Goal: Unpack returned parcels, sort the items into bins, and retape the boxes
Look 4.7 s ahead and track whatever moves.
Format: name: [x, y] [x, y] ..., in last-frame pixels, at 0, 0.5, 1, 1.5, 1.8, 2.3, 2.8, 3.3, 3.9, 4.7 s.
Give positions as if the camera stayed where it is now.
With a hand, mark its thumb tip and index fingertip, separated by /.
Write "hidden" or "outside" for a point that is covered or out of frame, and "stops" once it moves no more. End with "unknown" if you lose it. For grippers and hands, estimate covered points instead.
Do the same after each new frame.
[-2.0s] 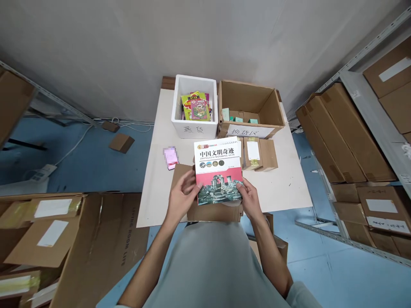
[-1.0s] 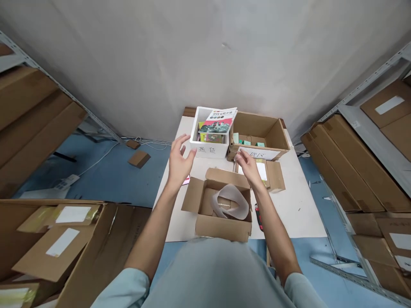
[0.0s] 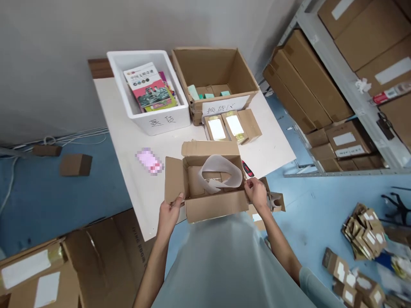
open cardboard box with foam wrap: [214, 182] [242, 182] [274, 200] [259, 216] [259, 216] [259, 216] [259, 216] hidden hidden hidden
small taped parcel with white labels: [216, 130] [216, 130] [216, 130] [216, 130] [216, 130] [216, 130] [216, 130] [216, 131] [216, 165] [217, 179]
left hand: [183, 193]/[181, 188] [240, 187]/[231, 179] [304, 201]/[292, 196] [310, 230]/[309, 223] [294, 207]/[288, 201] [261, 181]/[251, 176] [214, 166]/[209, 158] [219, 149]/[211, 141] [216, 186]/[207, 183] [214, 194]/[206, 185]
right hand: [246, 183]/[246, 186] [287, 208]/[283, 211] [329, 246]/[321, 246] [332, 283]/[325, 279] [318, 231]/[311, 227] [284, 176]/[279, 175] [238, 153]/[235, 152] unknown

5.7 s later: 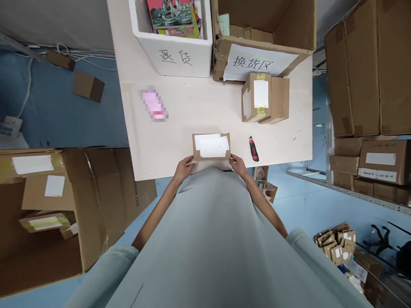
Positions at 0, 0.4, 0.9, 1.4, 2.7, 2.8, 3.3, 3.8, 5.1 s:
small taped parcel with white labels: [211, 146] [216, 145] [218, 150] [233, 150] [206, 148] [212, 147] [219, 154] [216, 148] [219, 145]
left hand: [196, 162]/[196, 156] [198, 153]/[198, 147] [201, 157]/[199, 152] [233, 164]/[235, 155] [186, 151]/[183, 151] [194, 150]/[191, 152] [200, 165]/[203, 164] [197, 151]/[198, 150] [231, 121]/[221, 111]
right hand: [230, 160]/[226, 154] [235, 148]/[233, 144] [236, 150]/[236, 149] [250, 149]/[249, 151] [217, 150]/[216, 151] [227, 146]/[227, 148] [236, 158]/[236, 160] [233, 145]/[232, 149] [253, 125]/[261, 118]

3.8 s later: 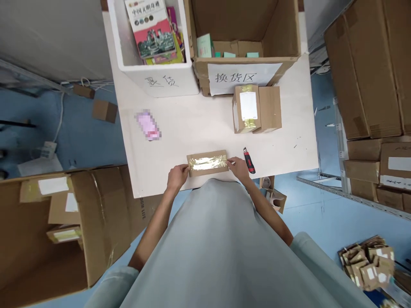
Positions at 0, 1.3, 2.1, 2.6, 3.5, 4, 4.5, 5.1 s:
red and black utility knife: [249, 161] [249, 161] [235, 155] [202, 164] [200, 164] [231, 160] [238, 158] [234, 162]
left hand: [188, 168]/[191, 166] [220, 136]/[210, 126] [192, 168]/[193, 159] [194, 166]/[196, 159] [195, 168]/[197, 159] [194, 167]/[195, 160] [197, 166]/[195, 160] [192, 167]/[187, 163]
right hand: [225, 160]/[225, 163] [246, 137]/[256, 127] [232, 158]/[232, 155] [201, 167]/[202, 162] [205, 166]/[198, 161] [235, 160]/[230, 158] [246, 158]/[237, 157] [232, 161]/[227, 161]

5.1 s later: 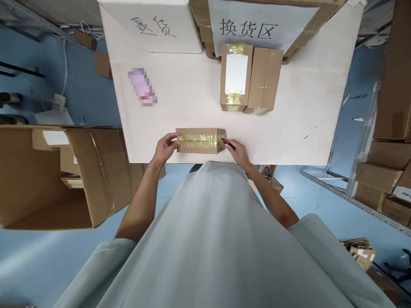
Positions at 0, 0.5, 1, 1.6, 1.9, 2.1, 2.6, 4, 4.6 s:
small taped parcel with white labels: [200, 140] [192, 139] [202, 138] [202, 138] [201, 137] [201, 137] [203, 139] stops
red and black utility knife: [229, 144] [218, 149] [217, 141] [190, 147] [190, 147] [189, 147] [189, 153] [191, 160] [225, 146]
left hand: [182, 142]/[179, 137] [172, 140]/[171, 135] [184, 138]/[186, 133] [186, 133]/[183, 130] [185, 133]/[184, 130] [185, 133]/[185, 130] [187, 135]/[186, 132] [186, 134]/[184, 133] [213, 138]/[218, 137]
right hand: [226, 143]/[222, 142] [215, 145]/[214, 145] [211, 142]/[213, 140] [185, 149]/[188, 145] [185, 149]/[189, 142] [183, 148]/[188, 143] [185, 155]/[191, 156] [193, 164]/[197, 162] [224, 149]/[224, 144]

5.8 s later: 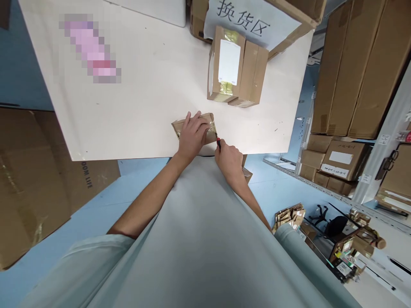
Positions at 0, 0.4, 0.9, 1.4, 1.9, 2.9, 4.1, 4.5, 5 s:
small taped parcel with white labels: [195, 128] [193, 129] [197, 130] [188, 132] [174, 136] [182, 134] stops
red and black utility knife: [218, 142] [216, 135] [218, 142] [224, 145] [210, 138] [173, 139] [189, 135] [212, 131] [213, 130]
left hand: [208, 127]/[211, 129] [209, 128]/[209, 129] [209, 128]/[210, 130] [197, 131]/[198, 128] [168, 146]/[167, 135] [165, 140]/[165, 133] [166, 139]/[164, 134] stops
right hand: [220, 149]/[220, 146] [217, 140]/[218, 134] [220, 147]/[220, 143] [221, 143]/[218, 146] [205, 129]/[208, 136] [178, 141]/[176, 137] [201, 132]/[195, 132] [223, 131]/[218, 131] [223, 132]/[217, 132]

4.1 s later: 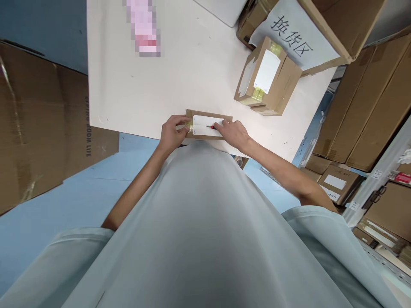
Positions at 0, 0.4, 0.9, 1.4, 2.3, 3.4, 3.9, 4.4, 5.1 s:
small taped parcel with white labels: [209, 126] [208, 125] [207, 125] [202, 125] [216, 123] [219, 123] stops
red and black utility knife: [213, 127] [234, 130] [234, 129] [231, 131] [237, 130] [208, 131] hidden hidden [241, 137]
left hand: [191, 127]/[189, 121] [190, 127]/[189, 120] [191, 126]/[187, 120] [188, 125]/[181, 119] [198, 125]/[198, 122] [213, 115]/[209, 111] [208, 113]/[208, 112] [206, 113]/[205, 111] [235, 126]/[233, 127]
right hand: [226, 128]/[218, 127] [245, 132]/[238, 131] [244, 133]/[236, 131] [232, 131]/[224, 130] [238, 131]/[233, 126] [207, 132]/[208, 127] unknown

